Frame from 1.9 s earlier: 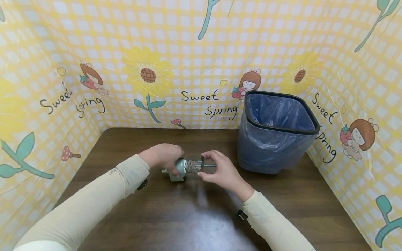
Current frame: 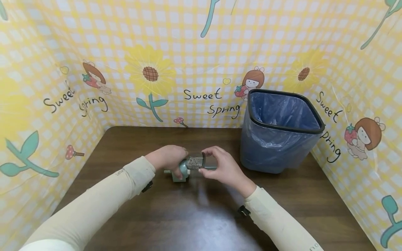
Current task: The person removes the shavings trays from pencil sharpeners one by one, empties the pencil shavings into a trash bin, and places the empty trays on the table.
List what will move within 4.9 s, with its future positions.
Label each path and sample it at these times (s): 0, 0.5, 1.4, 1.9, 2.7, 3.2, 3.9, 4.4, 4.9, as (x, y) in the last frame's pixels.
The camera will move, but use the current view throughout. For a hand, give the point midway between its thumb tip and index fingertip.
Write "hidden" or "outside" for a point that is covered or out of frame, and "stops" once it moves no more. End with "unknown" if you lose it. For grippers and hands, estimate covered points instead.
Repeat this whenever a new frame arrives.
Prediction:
clear gray shavings tray: (196, 162) (197, 161) (202, 159) (204, 156) (208, 153) (209, 150) (210, 147) (211, 144) (213, 140)
right hand: (195, 161) (196, 160) (201, 158) (203, 156) (207, 153) (209, 151) (210, 147) (211, 144) (213, 141)

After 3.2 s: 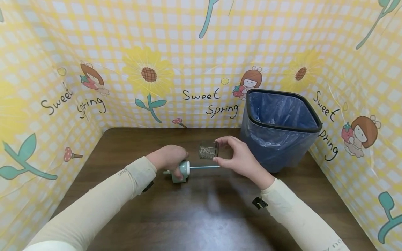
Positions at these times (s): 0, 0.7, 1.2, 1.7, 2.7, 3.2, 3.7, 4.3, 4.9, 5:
clear gray shavings tray: (209, 150) (210, 147) (210, 144) (212, 140) (214, 132) (217, 128) (222, 122) (226, 119) (230, 115) (230, 115)
right hand: (208, 151) (210, 147) (211, 144) (212, 141) (215, 133) (218, 129) (223, 124) (227, 120) (230, 116) (231, 115)

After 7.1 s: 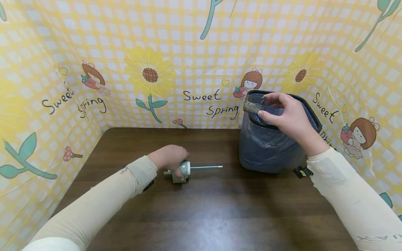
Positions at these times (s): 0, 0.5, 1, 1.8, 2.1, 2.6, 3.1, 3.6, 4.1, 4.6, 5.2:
clear gray shavings tray: (254, 104) (260, 101) (264, 100) (271, 100) (273, 100) (276, 100) (277, 102) (279, 102) (280, 102) stops
right hand: (254, 105) (260, 101) (263, 101) (270, 101) (273, 101) (275, 102) (276, 104) stops

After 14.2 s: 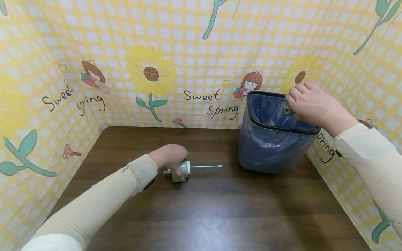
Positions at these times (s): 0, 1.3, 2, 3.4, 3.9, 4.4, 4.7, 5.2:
right hand: (285, 108) (283, 105) (278, 103) (278, 103) (276, 103) (275, 103) stops

